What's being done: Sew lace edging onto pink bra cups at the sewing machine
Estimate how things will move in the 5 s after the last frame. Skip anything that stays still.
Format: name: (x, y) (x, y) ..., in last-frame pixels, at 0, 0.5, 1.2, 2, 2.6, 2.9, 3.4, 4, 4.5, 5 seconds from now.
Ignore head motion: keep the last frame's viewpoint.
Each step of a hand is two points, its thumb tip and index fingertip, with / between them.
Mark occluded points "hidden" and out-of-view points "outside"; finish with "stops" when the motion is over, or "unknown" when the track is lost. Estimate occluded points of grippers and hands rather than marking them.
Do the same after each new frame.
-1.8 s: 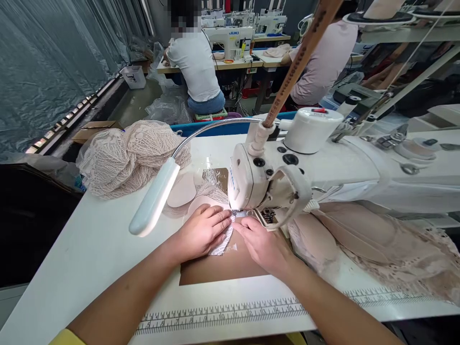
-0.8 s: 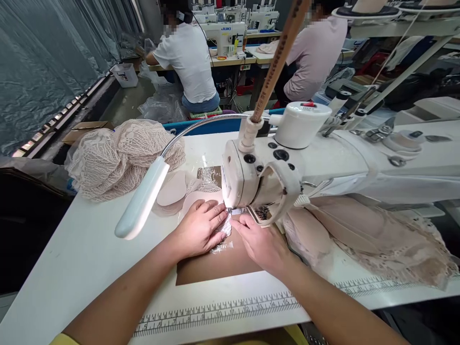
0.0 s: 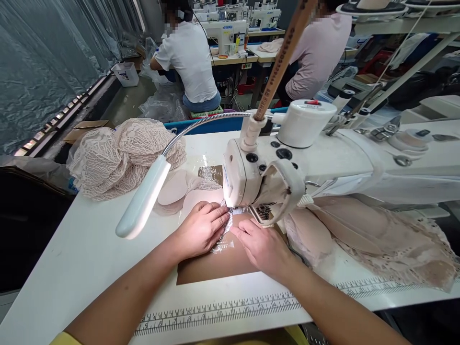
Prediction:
pink bra cup with lace edging: (205, 206) (202, 202) (198, 220) (201, 224) (203, 223) (201, 221) (202, 218) (202, 212) (204, 212) (207, 214)
left hand: (225, 228)/(233, 218) (222, 223)/(231, 216) (222, 235)/(220, 225) (229, 231)/(234, 219) (230, 237)/(234, 221) (228, 233)/(232, 216) (223, 230)/(233, 218) (220, 226)/(227, 210) (219, 226)/(224, 205) (217, 226)/(221, 205)
right hand: (248, 235)/(233, 232) (246, 227)/(230, 215) (244, 229)/(231, 221) (243, 231)/(234, 229) (247, 238)/(234, 235) (246, 237)/(233, 230) (247, 237)/(233, 231) (247, 234)/(232, 228) stops

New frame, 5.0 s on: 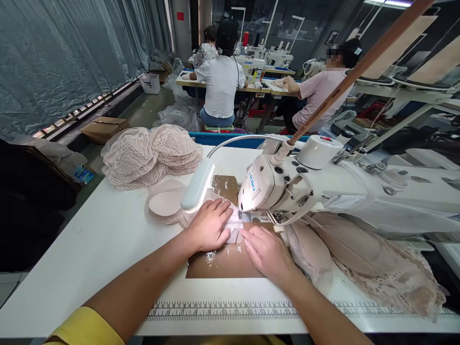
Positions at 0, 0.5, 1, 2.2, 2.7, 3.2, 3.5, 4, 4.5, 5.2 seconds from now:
pink bra cup with lace edging: (214, 218) (209, 255) (210, 256) (181, 235) stops
black thread snips: hidden hidden hidden hidden hidden (306, 273) (290, 254) (285, 249) (308, 265) (349, 292)
thin pale sewing thread: hidden hidden hidden (245, 240) (246, 229) (254, 251) (267, 260) (264, 245) (265, 253) (262, 274)
left hand: (229, 229)/(233, 210) (220, 231)/(222, 225) (227, 234)/(224, 238) (256, 237)/(252, 233) (250, 230)/(243, 237) (258, 265)/(260, 265) (259, 257)/(262, 255) (250, 238)/(243, 248) (250, 263)/(243, 269) (252, 265)/(241, 268)
right hand: (249, 239)/(239, 231) (241, 249)/(246, 260) (243, 246)/(241, 249) (249, 243)/(252, 257) (255, 236)/(247, 238) (254, 254)/(263, 267) (278, 266)/(281, 282) (292, 250)/(289, 259) (292, 260)/(279, 246) (358, 308)/(330, 280)

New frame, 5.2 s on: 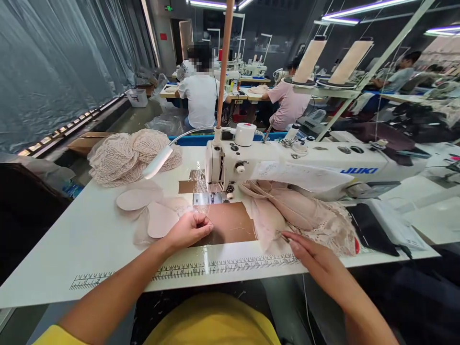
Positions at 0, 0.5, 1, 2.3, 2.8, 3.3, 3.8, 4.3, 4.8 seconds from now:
black thread snips: (287, 239) (226, 241) (230, 231) hidden hidden hidden hidden hidden hidden
thin pale sewing thread: (224, 236) (211, 215) (210, 211) (210, 198) (210, 197) hidden hidden hidden hidden
left hand: (215, 228)/(208, 234) (219, 223)/(215, 230) (216, 223)/(214, 228) (207, 200)/(202, 204) (207, 196)/(201, 203) (208, 198)/(206, 203) stops
right hand: (288, 245)/(278, 234) (224, 231)/(218, 230) (227, 223)/(224, 221) (215, 197)/(213, 200) stops

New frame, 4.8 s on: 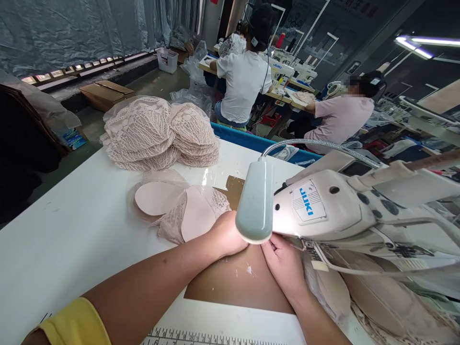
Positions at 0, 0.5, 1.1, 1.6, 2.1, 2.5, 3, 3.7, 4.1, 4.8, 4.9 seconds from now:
black thread snips: hidden hidden hidden (270, 242) hidden hidden hidden hidden (281, 264) (283, 264) (285, 261)
thin pale sewing thread: hidden hidden hidden hidden hidden (256, 230) (260, 231) (259, 230) (258, 231) (257, 278) (257, 278)
left hand: (250, 232)/(247, 237) (253, 232)/(250, 236) (254, 231)/(250, 236) (256, 231)/(250, 236) (253, 230)/(250, 235) (249, 232)/(248, 238) (251, 232)/(249, 238) (251, 233)/(249, 238) (249, 232)/(248, 237) (215, 248)/(215, 241) (211, 244)/(212, 247)
right hand: (261, 234)/(255, 230) (262, 234)/(255, 229) (267, 236)/(256, 233) (261, 232)/(255, 232) (261, 231)/(254, 229) (268, 235)/(258, 233) (271, 240)/(263, 240) (272, 238)/(265, 237) (297, 245)/(291, 249) (296, 250)/(292, 257) (294, 260)/(291, 269)

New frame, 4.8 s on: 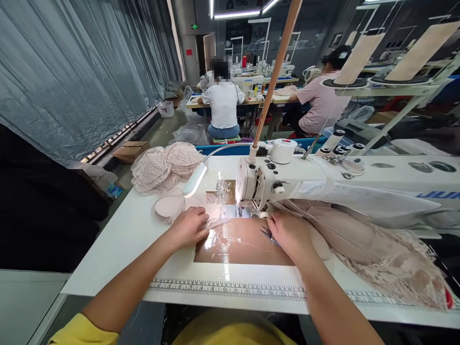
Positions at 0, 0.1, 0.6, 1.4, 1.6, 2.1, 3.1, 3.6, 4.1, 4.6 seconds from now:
pink bra cup with lace edging: (198, 213) (197, 214) (219, 246) (219, 254) (217, 252) (220, 255) (217, 263) (216, 262) (220, 258) (221, 244)
black thread snips: (268, 233) (265, 229) (289, 243) stops
left hand: (206, 226)/(208, 224) (204, 225)/(207, 228) (224, 274)/(229, 266) (228, 226)/(222, 233) (224, 223)/(219, 230) (233, 230)/(232, 228) (235, 226)/(224, 237) (235, 226)/(222, 235) (228, 244)/(232, 240) (240, 259)/(241, 238)
right hand: (273, 219)/(274, 226) (268, 225)/(270, 233) (260, 241)/(255, 247) (249, 233)/(248, 239) (253, 227)/(252, 234) (243, 231)/(243, 240) (239, 231)/(243, 240) (250, 225)/(249, 230) (258, 246)/(252, 246) (248, 239)/(245, 241)

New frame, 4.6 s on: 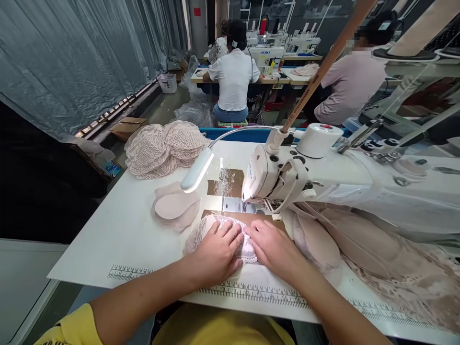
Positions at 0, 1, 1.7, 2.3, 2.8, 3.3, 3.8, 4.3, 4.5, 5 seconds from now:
pink bra cup with lace edging: (221, 240) (223, 223) (222, 211) (222, 204) (222, 201) (221, 199) (220, 196) (220, 195) (218, 197) (222, 217)
left hand: (241, 259)/(244, 235) (233, 228)/(234, 223) (233, 216)/(244, 208) (240, 226)/(247, 218) (238, 222)/(245, 217) (238, 219)/(246, 214) (237, 214)/(245, 208) (237, 218)/(236, 208) (233, 218)/(231, 212) (240, 227)/(242, 221)
right hand: (252, 237)/(248, 238) (259, 228)/(248, 229) (259, 225)/(245, 216) (259, 231)/(245, 222) (260, 224)/(248, 216) (259, 225)/(245, 215) (259, 225)/(245, 214) (257, 223)/(245, 213) (257, 224)/(245, 213) (256, 227)/(243, 221)

